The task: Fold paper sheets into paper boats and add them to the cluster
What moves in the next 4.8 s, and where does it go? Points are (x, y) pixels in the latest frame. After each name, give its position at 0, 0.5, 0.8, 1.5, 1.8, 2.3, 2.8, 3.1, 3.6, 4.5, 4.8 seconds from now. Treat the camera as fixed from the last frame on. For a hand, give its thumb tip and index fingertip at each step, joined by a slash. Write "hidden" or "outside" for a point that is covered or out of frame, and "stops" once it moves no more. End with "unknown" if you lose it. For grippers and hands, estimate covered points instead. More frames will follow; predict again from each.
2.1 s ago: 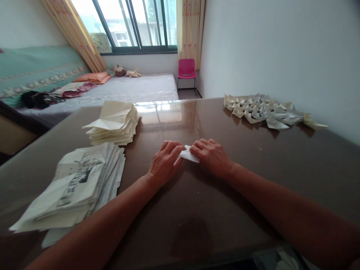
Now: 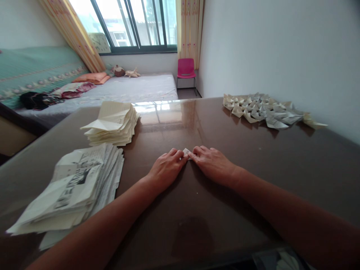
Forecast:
left hand: (184, 165)/(189, 158) (177, 164)/(179, 163) (174, 165)/(174, 167) (181, 165)/(185, 159) (180, 163)/(185, 154) (178, 157)/(182, 146) (179, 157)/(181, 144) (181, 153)/(180, 142) (195, 165)/(191, 152) (187, 161)/(187, 142) (187, 161)/(186, 142)
right hand: (196, 162)/(189, 155) (203, 165)/(200, 162) (202, 164)/(200, 163) (195, 161)/(187, 154) (198, 159)/(193, 155) (189, 161)/(186, 146) (189, 162)/(182, 150) (190, 159)/(182, 151) (194, 161)/(187, 145) (188, 163)/(184, 147) (189, 164)/(182, 149)

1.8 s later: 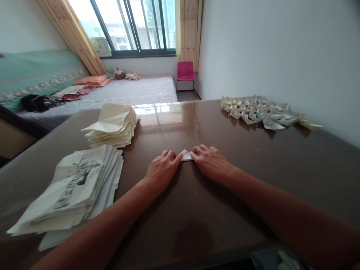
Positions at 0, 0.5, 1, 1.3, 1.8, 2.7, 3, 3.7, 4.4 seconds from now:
left hand: (179, 163)/(184, 155) (177, 157)/(181, 147) (178, 158)/(180, 145) (179, 154)/(179, 143) (193, 166)/(189, 153) (186, 161)/(185, 143) (185, 162)/(185, 143) (186, 160)/(189, 143) (184, 164)/(190, 143)
right hand: (196, 159)/(192, 156) (188, 162)/(185, 147) (187, 162)/(181, 151) (189, 159)/(181, 151) (193, 161)/(186, 146) (186, 163)/(183, 148) (188, 164)/(181, 150) (187, 159)/(187, 153) (189, 161)/(187, 156)

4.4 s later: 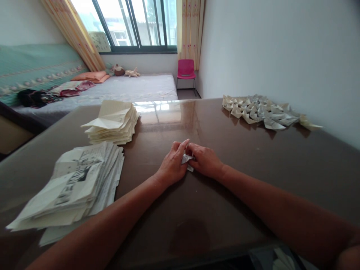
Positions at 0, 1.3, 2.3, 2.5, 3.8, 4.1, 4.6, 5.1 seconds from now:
left hand: (185, 163)/(191, 141) (185, 166)/(187, 166) (181, 172)/(192, 170) (182, 174)/(192, 170) (186, 177)/(194, 171) (185, 178)/(194, 170) (184, 178)/(195, 173) (185, 166)/(186, 158)
right hand: (190, 160)/(188, 154) (198, 163)/(193, 162) (195, 160)/(193, 160) (192, 159)/(188, 159) (199, 170)/(194, 167) (198, 171)/(190, 165) (196, 170)/(191, 168) (191, 164)/(189, 156)

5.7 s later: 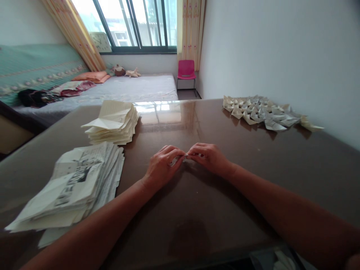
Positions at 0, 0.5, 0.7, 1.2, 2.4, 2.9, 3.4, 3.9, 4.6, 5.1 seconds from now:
small folded newsprint paper boat: (186, 158) (186, 159) (186, 160) (186, 159) (184, 150) (186, 153) (185, 154) (185, 153) (187, 157) (188, 156)
left hand: (183, 158)/(185, 156) (184, 158)/(187, 156) (184, 159)/(185, 158) (182, 158)/(183, 158) (172, 147)/(171, 148) (176, 151)/(174, 152) (176, 153)/(176, 154) (174, 149)/(173, 151) (183, 163)/(185, 162) (183, 161)/(183, 162)
right hand: (189, 158)/(188, 158) (189, 158)/(189, 158) (190, 158)/(187, 158) (192, 156)/(190, 158) (198, 150)/(201, 149) (197, 159)/(190, 146) (192, 158)/(193, 158) (193, 156)/(199, 155) (192, 166)/(189, 160) (194, 162)/(192, 160)

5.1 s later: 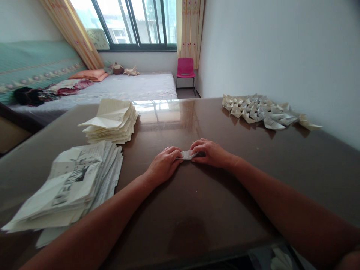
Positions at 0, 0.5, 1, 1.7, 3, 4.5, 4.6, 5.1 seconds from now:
small folded newsprint paper boat: (187, 155) (187, 156) (186, 154) (187, 154) (186, 153) (210, 144) (222, 142) (271, 127)
left hand: (182, 160)/(182, 161) (183, 158)/(182, 160) (181, 156)/(178, 156) (184, 160)/(184, 158) (179, 159)/(180, 154) (181, 162)/(192, 155) (181, 163)/(192, 156) (180, 162)/(189, 159)
right hand: (193, 160)/(192, 159) (191, 159)/(191, 158) (191, 154)/(194, 149) (191, 158)/(190, 155) (193, 154)/(193, 154) (211, 145)/(212, 145) (223, 142)/(223, 142) (264, 122)/(269, 120)

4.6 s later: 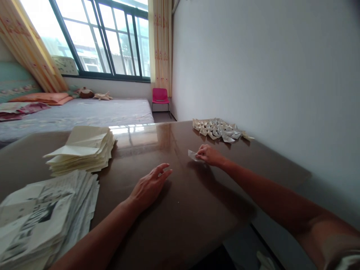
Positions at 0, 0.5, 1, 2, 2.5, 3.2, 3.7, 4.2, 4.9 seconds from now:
small folded newsprint paper boat: (195, 156) (226, 142) (221, 139) (225, 143) stops
creased printed paper sheet: (31, 219) (31, 219) (31, 219) (31, 219) (25, 243) (15, 243) (17, 244) (109, 203) (174, 173)
left hand: (164, 180)/(172, 172) (162, 180)/(170, 176) (164, 181)/(171, 177) (78, 206)/(60, 193) (66, 213)/(53, 218) (49, 210)/(35, 218) (52, 216)/(66, 193) unknown
right hand: (197, 157)/(197, 157) (223, 138)/(225, 137) (216, 137)/(218, 135) (179, 172)/(180, 172) (180, 172)/(181, 172) (180, 172)/(181, 172) (180, 172)/(180, 172) (180, 173)/(180, 173) (177, 156)/(173, 154)

